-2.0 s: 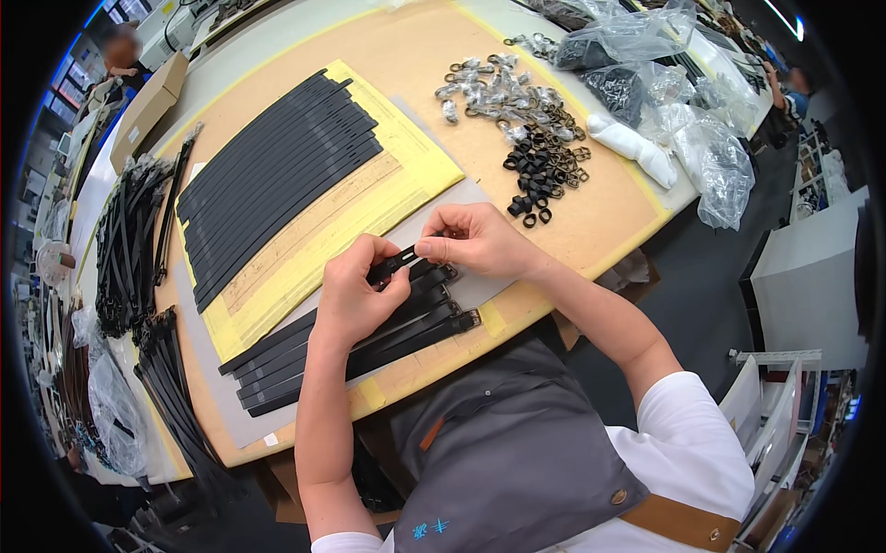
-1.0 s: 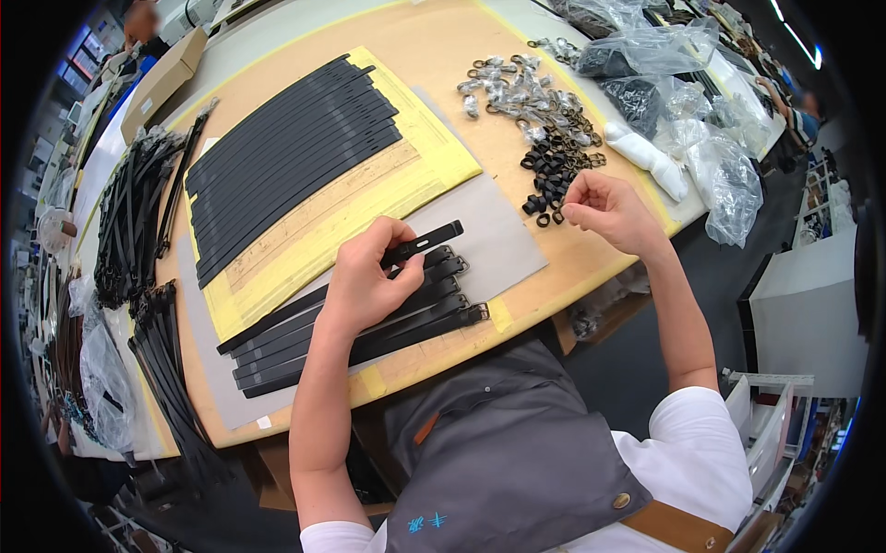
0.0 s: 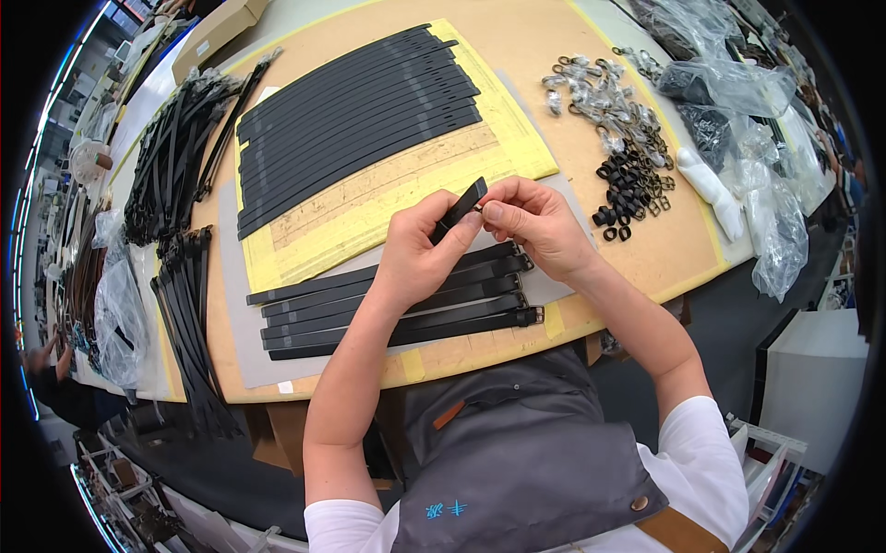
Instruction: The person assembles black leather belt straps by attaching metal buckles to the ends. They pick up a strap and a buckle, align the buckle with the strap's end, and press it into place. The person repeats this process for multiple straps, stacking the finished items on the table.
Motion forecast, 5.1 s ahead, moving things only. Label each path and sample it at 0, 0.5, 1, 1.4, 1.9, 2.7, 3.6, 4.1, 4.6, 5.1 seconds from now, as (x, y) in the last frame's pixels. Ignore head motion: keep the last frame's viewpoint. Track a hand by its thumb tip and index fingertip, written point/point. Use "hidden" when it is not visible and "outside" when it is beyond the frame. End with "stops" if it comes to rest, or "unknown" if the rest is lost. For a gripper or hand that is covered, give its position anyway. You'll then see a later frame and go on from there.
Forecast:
metal buckle: (479, 207) (502, 190) (475, 221) (477, 232) (482, 239) (492, 227) (502, 240) stops
left hand: (480, 221)/(476, 221) (476, 220)/(462, 208) (484, 232)/(468, 226) (479, 242)/(469, 229) (489, 255)/(478, 236) (478, 244)/(468, 226) (479, 253)/(472, 235) (478, 252)/(473, 235) (481, 256)/(476, 237) (492, 257)/(488, 237)
right hand: (491, 209)/(479, 203) (521, 179)/(510, 176) (487, 224)/(479, 210) (490, 229)/(481, 210) (486, 237)/(485, 222) (517, 220)/(497, 210) (493, 235)/(496, 240) (491, 235)/(498, 241) (490, 239)/(498, 242) (493, 239)/(508, 244)

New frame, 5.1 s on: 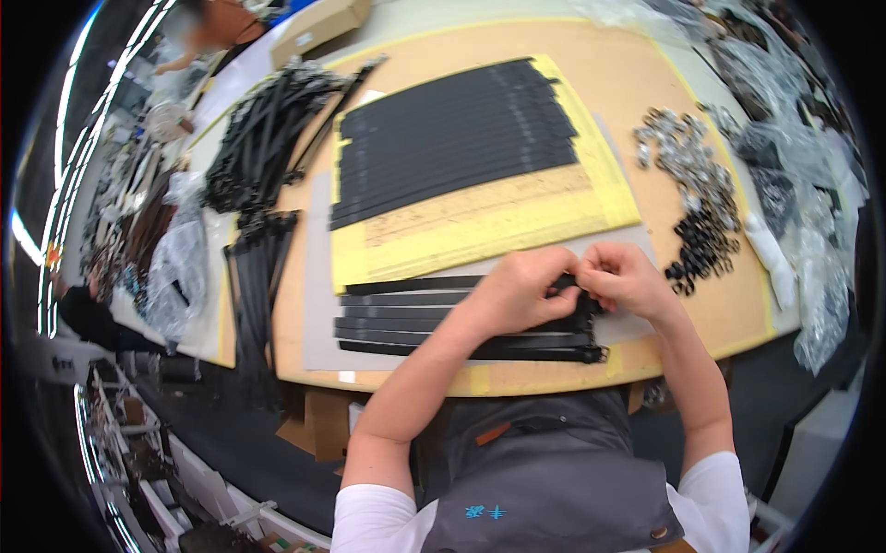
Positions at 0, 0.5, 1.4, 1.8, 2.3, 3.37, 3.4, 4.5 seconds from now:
black leather strap: (468, 282) (461, 277) (455, 264) (467, 282) (467, 290) stops
black leather strap: (453, 189) (453, 189) (453, 189) (447, 187) (451, 196) (483, 266) (484, 266) (480, 273)
metal buckle: (583, 281) (584, 274) (582, 251) (588, 272) stops
left hand: (573, 292)/(573, 274) (573, 288)/(575, 271) (534, 253)/(537, 247) (538, 269)/(539, 266) (536, 254)/(536, 249) (578, 288)/(586, 269) (579, 290)/(587, 272) (583, 295)/(593, 270)
right hand: (577, 275)/(588, 283) (581, 273)/(589, 279) (570, 239)/(576, 241) (564, 187)/(565, 166) (563, 191)/(567, 182) (663, 293)/(660, 291) (653, 292)/(647, 293) (703, 274)/(707, 259)

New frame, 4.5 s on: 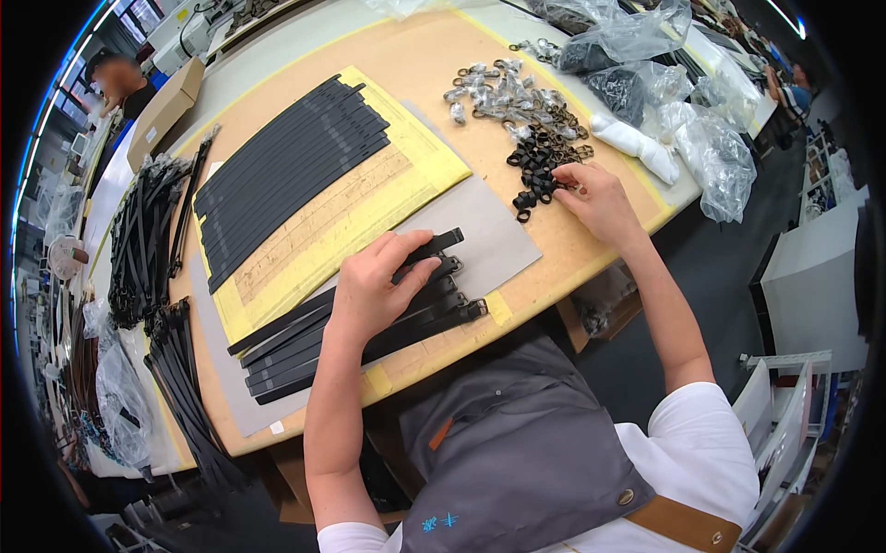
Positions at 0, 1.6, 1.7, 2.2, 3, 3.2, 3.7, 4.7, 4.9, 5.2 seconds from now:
black leather strap: (343, 288) (343, 298) (345, 296) (346, 302) (338, 305) (339, 306) (334, 298) stops
metal buckle: (565, 184) (567, 222) (530, 231) (475, 263) (440, 275) (442, 275) (431, 254) (422, 241) stops
left hand: (432, 264)/(427, 236) (417, 273)/(413, 256) (418, 275)/(416, 258) (439, 285)/(431, 269) (440, 289)/(428, 274) (440, 289)/(430, 273) (432, 272)/(419, 257) (419, 260)/(407, 241) (407, 262)/(394, 245) (406, 264)/(396, 246)
right hand: (562, 191)/(560, 176) (566, 216)/(569, 218) (540, 229)/(541, 229) (488, 256)/(487, 252) (446, 275)/(448, 264) (446, 276)/(450, 262) (424, 256)/(432, 241) (407, 254)/(406, 253) (412, 243)/(416, 245) (414, 241)/(421, 246)

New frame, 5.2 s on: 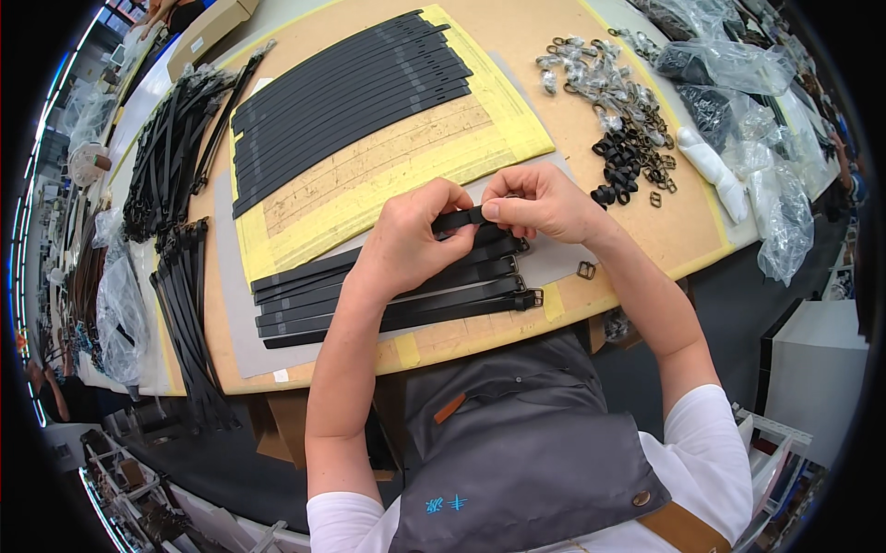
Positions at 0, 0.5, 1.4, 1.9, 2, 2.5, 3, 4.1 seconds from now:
black leather strap: (372, 253) (372, 254) (375, 253) (379, 253) (383, 248) (389, 243) (383, 252) (382, 258)
black leather strap: (346, 141) (346, 141) (346, 141) (346, 141) (346, 141) (346, 141) (346, 141) (366, 218)
small black keeper loop: hidden hidden hidden hidden hidden hidden (603, 210) (546, 155)
left hand: (467, 230)/(461, 208) (467, 230)/(461, 211) (476, 233)/(472, 211) (483, 240)/(478, 222) (486, 239)/(477, 220) (376, 257)/(373, 238) (401, 193)/(397, 176) (458, 192)/(453, 171)
right hand: (483, 208)/(488, 214) (481, 213)/(488, 217) (483, 214)/(490, 217) (477, 229)/(494, 244) (479, 228)/(500, 241) (481, 214)/(490, 221) (477, 204)/(482, 208) (554, 146)/(550, 159)

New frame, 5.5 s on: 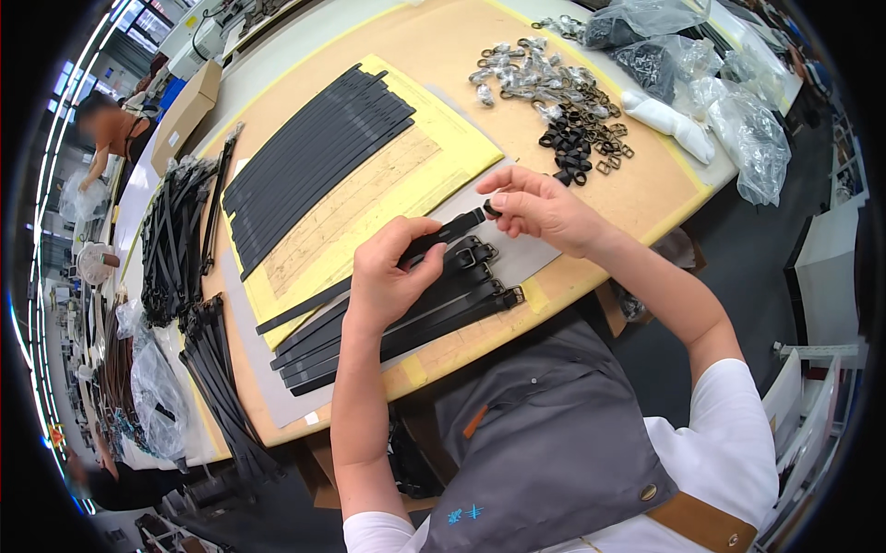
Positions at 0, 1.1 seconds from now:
metal buckle: (493, 209) (461, 239)
left hand: (437, 248)/(433, 230) (454, 246)/(451, 219)
right hand: (494, 192)/(481, 196) (465, 223)/(460, 218)

